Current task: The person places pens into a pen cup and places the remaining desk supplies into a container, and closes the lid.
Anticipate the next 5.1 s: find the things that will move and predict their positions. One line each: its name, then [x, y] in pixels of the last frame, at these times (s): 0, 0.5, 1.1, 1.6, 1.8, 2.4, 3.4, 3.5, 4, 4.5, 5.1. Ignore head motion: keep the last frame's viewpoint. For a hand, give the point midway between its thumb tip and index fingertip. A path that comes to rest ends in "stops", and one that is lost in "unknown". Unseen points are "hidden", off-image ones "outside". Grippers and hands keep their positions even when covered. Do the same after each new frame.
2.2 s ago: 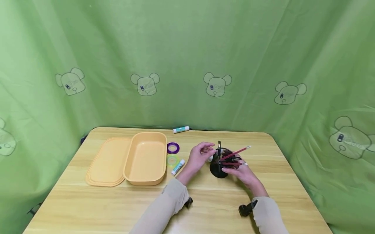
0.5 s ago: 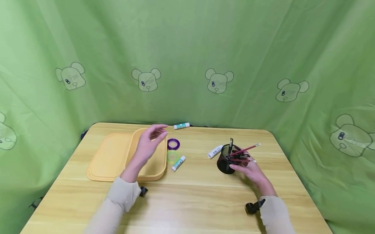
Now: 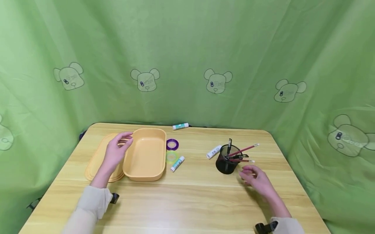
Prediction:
teal and white glue stick: [178, 164] [178, 164] [178, 164] [178, 164] [177, 164] [178, 164] [175, 155] [173, 152] [157, 143] [150, 137] [145, 140]
left hand: [143, 135] [138, 142] [140, 146] [140, 146] [140, 146] [140, 147] stops
right hand: [248, 169] [221, 172] [197, 158] [186, 161] [185, 162] [186, 162] [184, 152] [182, 150] [167, 140] [160, 135] [154, 139]

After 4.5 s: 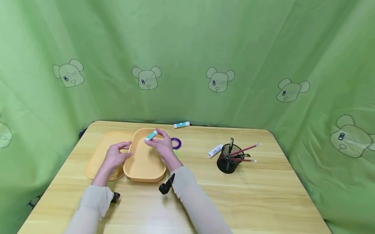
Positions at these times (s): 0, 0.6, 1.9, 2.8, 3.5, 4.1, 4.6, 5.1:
teal and white glue stick: [151, 136] [146, 139] [144, 145] stops
right hand: [161, 134] [155, 138] [158, 143] [157, 137] [191, 117] [188, 123] [188, 128] [192, 129]

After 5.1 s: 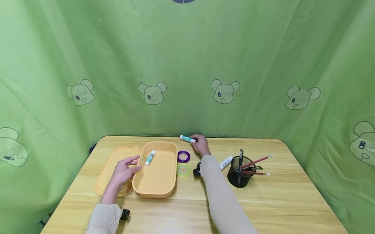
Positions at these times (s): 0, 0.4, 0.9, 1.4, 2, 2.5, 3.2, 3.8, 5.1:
teal and white glue stick: [187, 139] [189, 138] [187, 134] [185, 132] [179, 135] [170, 141] [159, 151] [158, 153] [162, 157]
right hand: [200, 140] [201, 139] [200, 134] [200, 131] [194, 131] [184, 135] [171, 144] [170, 145] [172, 152]

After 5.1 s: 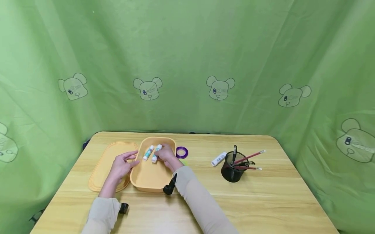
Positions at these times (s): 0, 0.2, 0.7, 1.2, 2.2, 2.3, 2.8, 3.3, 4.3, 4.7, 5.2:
purple tape roll: [182, 152] [182, 152] [182, 152] [182, 152] [182, 152] [182, 152] [182, 152] [182, 152] [182, 150] [183, 144] [183, 141]
right hand: [168, 148] [168, 148] [167, 148] [167, 145] [194, 140] [197, 141] [202, 145] [192, 148] [192, 149] [193, 143] [195, 139]

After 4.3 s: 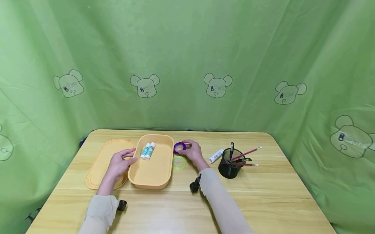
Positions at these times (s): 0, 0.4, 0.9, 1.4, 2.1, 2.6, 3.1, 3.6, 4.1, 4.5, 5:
purple tape roll: [180, 148] [180, 142] [181, 138] [166, 137] [157, 141] [154, 146] [157, 148] [158, 149] [159, 151] stops
right hand: [189, 146] [191, 140] [192, 137] [179, 135] [170, 139] [167, 144] [168, 147] [171, 147] [173, 146] [172, 143] [174, 137]

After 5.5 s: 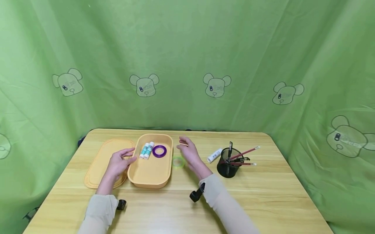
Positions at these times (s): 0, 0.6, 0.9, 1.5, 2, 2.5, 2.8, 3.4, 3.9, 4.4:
light green tape roll: [178, 162] [178, 162] [178, 161] [180, 160] [181, 158] [181, 156] [181, 153] [178, 151] [170, 152] [156, 154]
right hand: [188, 141] [187, 156] [185, 161] [187, 159] [188, 157] [189, 154] [189, 151] [186, 149] [179, 150] [164, 153]

